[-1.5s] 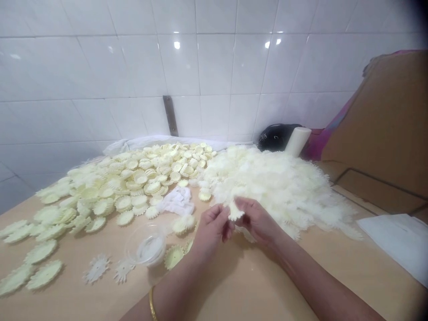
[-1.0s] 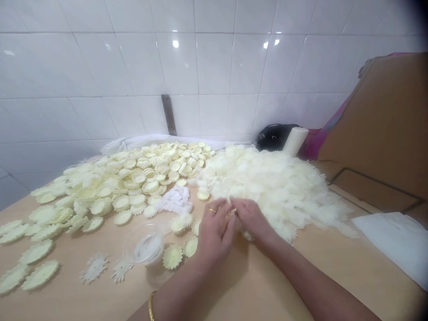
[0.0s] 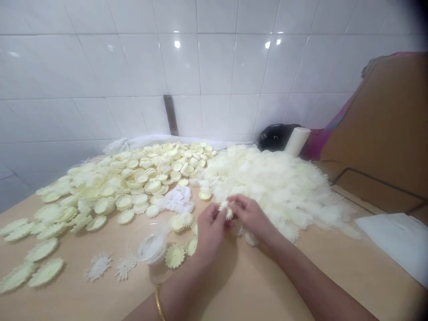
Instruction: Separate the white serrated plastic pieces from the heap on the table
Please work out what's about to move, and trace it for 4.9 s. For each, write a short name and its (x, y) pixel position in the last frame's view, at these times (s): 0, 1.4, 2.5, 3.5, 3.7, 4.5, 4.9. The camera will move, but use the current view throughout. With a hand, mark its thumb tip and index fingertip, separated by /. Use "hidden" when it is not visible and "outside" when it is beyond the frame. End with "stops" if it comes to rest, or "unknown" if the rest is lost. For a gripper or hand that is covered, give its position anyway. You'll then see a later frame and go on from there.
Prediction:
small stack of white serrated plastic pieces: (226, 210) (221, 209) (224, 202) (227, 207) (220, 203) (226, 206) (225, 205)
left hand: (230, 208)/(228, 214) (233, 211)/(227, 207) (226, 200)/(225, 210) (221, 196)/(225, 203) (224, 199)/(220, 201) (223, 196)/(228, 210) (228, 202)/(225, 210)
right hand: (228, 205)/(226, 207) (233, 213)/(229, 218) (236, 207)/(232, 214) (237, 206)/(228, 203) (231, 213)/(222, 212) (230, 208)/(221, 201) (232, 204)/(234, 211)

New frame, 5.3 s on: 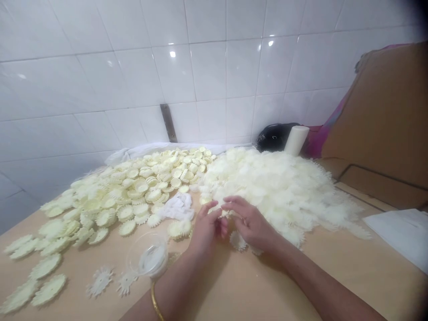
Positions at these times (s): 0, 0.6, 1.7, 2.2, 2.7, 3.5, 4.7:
left hand: (224, 208)/(219, 204) (231, 213)/(229, 209) (231, 210)/(223, 213) (234, 217)/(230, 216) (232, 216)/(222, 215) (220, 204)/(216, 209) (219, 203)/(223, 213)
right hand: (237, 216)/(221, 211) (232, 209)/(236, 216) (233, 205)/(230, 205) (233, 214)/(237, 223) (231, 211)/(233, 211) (231, 225)/(215, 215) (228, 216)/(229, 224)

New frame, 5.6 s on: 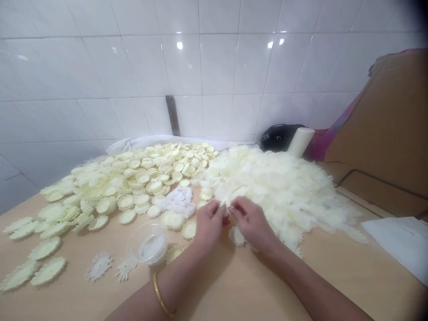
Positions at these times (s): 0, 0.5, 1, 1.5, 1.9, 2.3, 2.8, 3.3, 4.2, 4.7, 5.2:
small stack of white serrated plastic pieces: (225, 204) (230, 205) (226, 208) (223, 206) (228, 210) (224, 211) (220, 212) (219, 212) (219, 213) stops
left hand: (228, 207)/(227, 217) (230, 201)/(237, 210) (224, 198)/(226, 195) (225, 202)/(222, 206) (230, 206)/(228, 221) unknown
right hand: (234, 208)/(233, 213) (237, 209)/(232, 210) (232, 214)/(225, 209) (234, 212)/(228, 213) (240, 206)/(234, 206) (180, 246)/(167, 232) (109, 294)/(153, 274) (202, 185)/(202, 211) (197, 196)/(195, 210) (110, 286)/(154, 276) (197, 183)/(199, 208)

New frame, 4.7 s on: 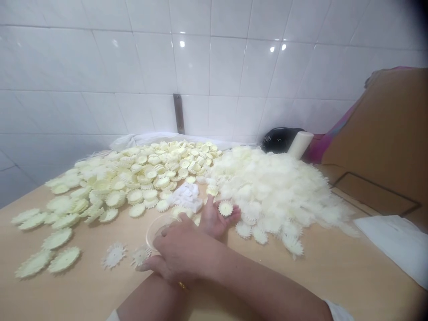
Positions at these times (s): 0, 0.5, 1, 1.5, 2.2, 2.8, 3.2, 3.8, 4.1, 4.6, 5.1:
right hand: (134, 269)/(170, 262) (213, 177)/(212, 201) (219, 192)/(222, 209) (235, 189)/(232, 196) (236, 189)/(234, 196) (230, 208)/(228, 213) (231, 204)/(232, 207) (230, 197)/(231, 201) (228, 197)/(231, 204) (227, 198)/(229, 205) (238, 193)/(236, 201)

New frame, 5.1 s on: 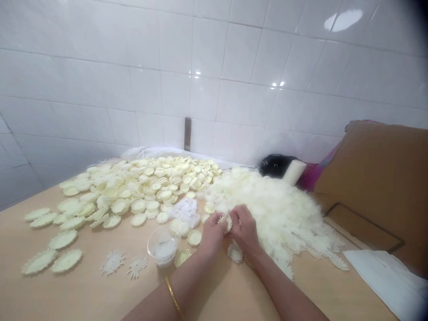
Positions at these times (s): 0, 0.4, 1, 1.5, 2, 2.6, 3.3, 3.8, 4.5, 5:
thin white serrated plastic piece: hidden hidden hidden hidden hidden (228, 211) (236, 209) (239, 210) hidden hidden
left hand: (230, 226)/(228, 218) (230, 231)/(229, 221) (229, 223)/(228, 223) (225, 212)/(226, 224) (228, 219)/(228, 216) (233, 222)/(230, 225) (231, 218)/(228, 226) (232, 223)/(230, 226) (223, 211)/(228, 222) (230, 225)/(226, 225)
right hand: (234, 212)/(232, 220) (255, 203)/(252, 210) (238, 210)/(235, 213) (222, 222)/(222, 217) (229, 215)/(231, 222) (239, 208)/(242, 219) (245, 206)/(248, 211) (243, 208)/(240, 204) (227, 224)/(225, 221) (228, 220)/(227, 225)

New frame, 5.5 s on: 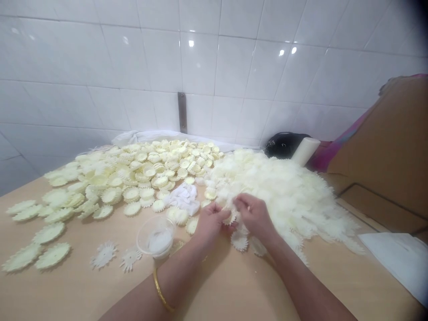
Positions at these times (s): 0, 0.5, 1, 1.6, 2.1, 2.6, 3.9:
thin white serrated plastic piece: hidden hidden hidden (233, 202) (244, 200) hidden hidden
left hand: (233, 212)/(221, 214) (234, 213)/(233, 214) (228, 201)/(226, 211) (235, 206)/(234, 211) (239, 216)/(238, 207) (229, 206)/(233, 206) (232, 207)/(231, 210)
right hand: (239, 197)/(239, 209) (251, 191)/(250, 186) (230, 207)/(228, 208) (237, 200)/(240, 206) (252, 189)/(253, 197) (236, 204)/(233, 208) (232, 202)/(241, 212)

